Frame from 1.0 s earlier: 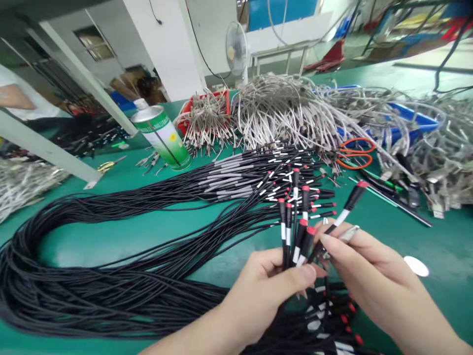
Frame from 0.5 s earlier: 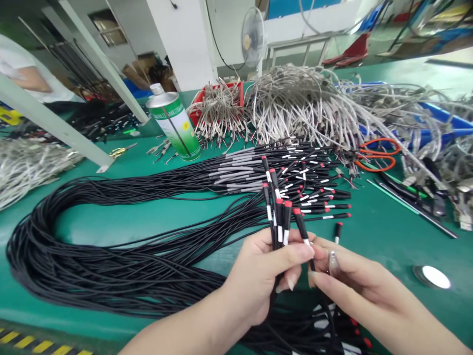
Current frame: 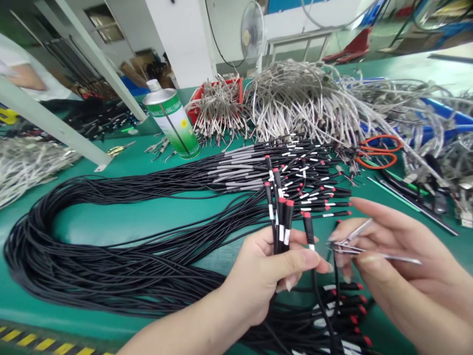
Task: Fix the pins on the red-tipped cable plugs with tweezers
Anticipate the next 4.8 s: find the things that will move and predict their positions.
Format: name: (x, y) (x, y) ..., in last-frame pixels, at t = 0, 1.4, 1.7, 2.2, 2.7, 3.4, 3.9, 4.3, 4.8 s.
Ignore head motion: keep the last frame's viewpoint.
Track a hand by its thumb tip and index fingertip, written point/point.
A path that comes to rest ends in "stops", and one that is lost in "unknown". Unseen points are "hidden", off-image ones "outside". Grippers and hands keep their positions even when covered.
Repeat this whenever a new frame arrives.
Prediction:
bunch of black cables with red-tipped plugs: (282, 229) (293, 236) (288, 232) (290, 233) (292, 232) (306, 241) (298, 239) stops
metal clipper-style tweezers: (362, 248) (378, 251) (341, 264) (341, 260) (342, 259) (355, 241) (359, 240) (369, 265) (362, 264)
left hand: (327, 254)/(310, 244) (338, 263)/(324, 255) (336, 265)/(319, 249) (335, 264)/(321, 243) (333, 261)/(322, 246) (342, 270)/(342, 269) (337, 264)/(328, 263) (333, 263)/(318, 259) (335, 264)/(322, 262)
right hand: (356, 251)/(356, 210) (351, 248)/(343, 230) (324, 252)/(322, 257) (326, 256)/(321, 258) (325, 257)/(318, 257) (334, 237)/(319, 246) (350, 236)/(321, 222) (355, 266)/(370, 238) (355, 267)/(372, 254)

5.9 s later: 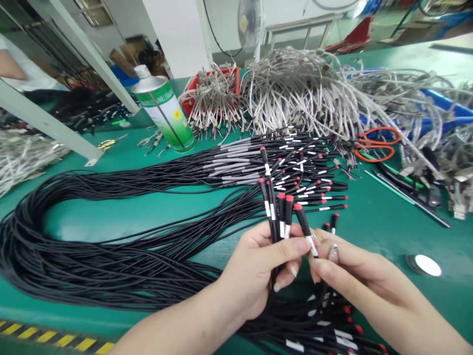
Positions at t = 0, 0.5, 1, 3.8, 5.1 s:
bunch of black cables with red-tipped plugs: (281, 223) (279, 221) (287, 227) (298, 240) (289, 233)
metal clipper-style tweezers: (333, 254) (349, 254) (365, 254) hidden (354, 256)
left hand: (313, 236)/(303, 241) (311, 238)/(310, 238) (321, 249)/(316, 249) (348, 282)/(325, 265) (329, 263)/(314, 247)

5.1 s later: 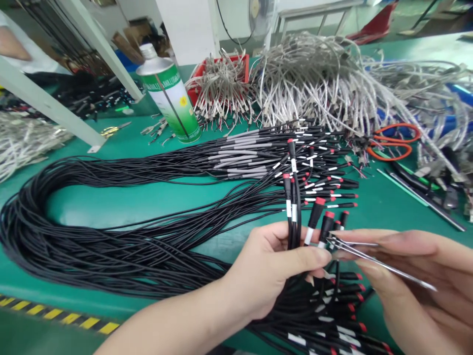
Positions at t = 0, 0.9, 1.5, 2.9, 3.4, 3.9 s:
bunch of black cables with red-tipped plugs: (300, 229) (300, 223) (308, 234) (309, 233) (311, 239) (297, 227)
metal clipper-style tweezers: (368, 255) (369, 257) (373, 232) (389, 219) (385, 226) (394, 253)
left hand: (346, 262)/(327, 244) (328, 242)/(330, 246) (349, 260)/(339, 254) (349, 256)/(345, 261) (368, 277)/(350, 266) (340, 246)/(331, 249)
right hand: (353, 265)/(371, 243) (355, 266)/(380, 239) (358, 229)/(335, 226) (361, 220)/(338, 214) (354, 225)/(348, 239) (376, 258)/(401, 218)

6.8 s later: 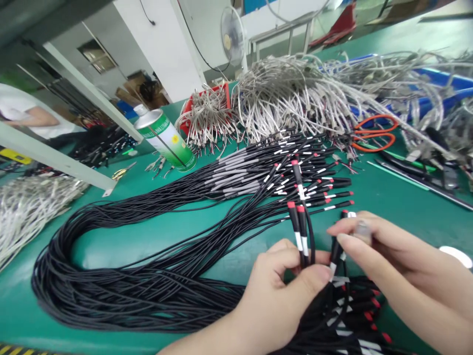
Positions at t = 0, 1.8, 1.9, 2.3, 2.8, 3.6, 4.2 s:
bunch of black cables with red-tipped plugs: (305, 242) (280, 240) (281, 240) (281, 240) (283, 240) (290, 240) (292, 242)
metal clipper-style tweezers: (361, 233) hidden hidden (365, 261) (364, 264) (360, 263) (374, 248)
left hand: (333, 269)/(340, 262) (329, 273)/(311, 250) (329, 271)/(311, 249) (331, 272)/(313, 254) (333, 274)/(316, 256) (317, 263)/(314, 253) (331, 270)/(321, 263)

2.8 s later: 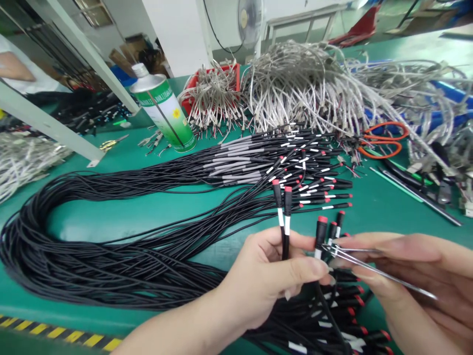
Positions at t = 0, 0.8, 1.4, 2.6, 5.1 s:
bunch of black cables with red-tipped plugs: (286, 232) (294, 232) (297, 234) (317, 249) (355, 271)
metal clipper-style tweezers: (368, 263) (368, 262) (386, 249) (370, 229) (372, 232)
left hand: (340, 270)/(319, 251) (324, 259)/(318, 247) (339, 266)/(324, 258) (366, 295)/(357, 281) unknown
right hand: (359, 274)/(379, 250) (356, 265)/(384, 239) (368, 248)/(378, 216) (352, 229)/(341, 251) (360, 237)/(326, 250)

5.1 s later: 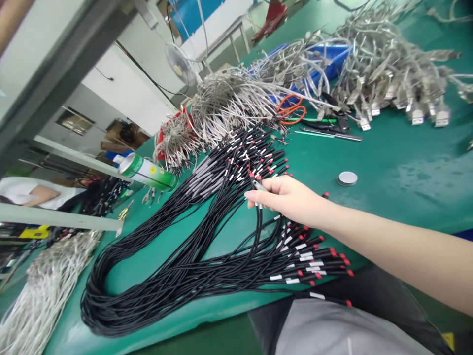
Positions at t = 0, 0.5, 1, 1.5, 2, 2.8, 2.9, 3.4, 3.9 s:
bunch of black cables with red-tipped plugs: (259, 212) (258, 215) (253, 205) (252, 196) (243, 202) (230, 203) (230, 203) (234, 203) (235, 200)
metal clipper-style tweezers: (259, 186) (257, 189) (260, 188) (269, 171) (265, 181) (256, 193) stops
right hand: (245, 194)/(250, 209) (244, 196)/(249, 210) (243, 193)/(256, 206) (253, 172)/(255, 181) (257, 176)/(254, 183) (258, 201)/(252, 177) (259, 201)/(251, 178) (260, 202)/(253, 186) (260, 200)/(255, 177)

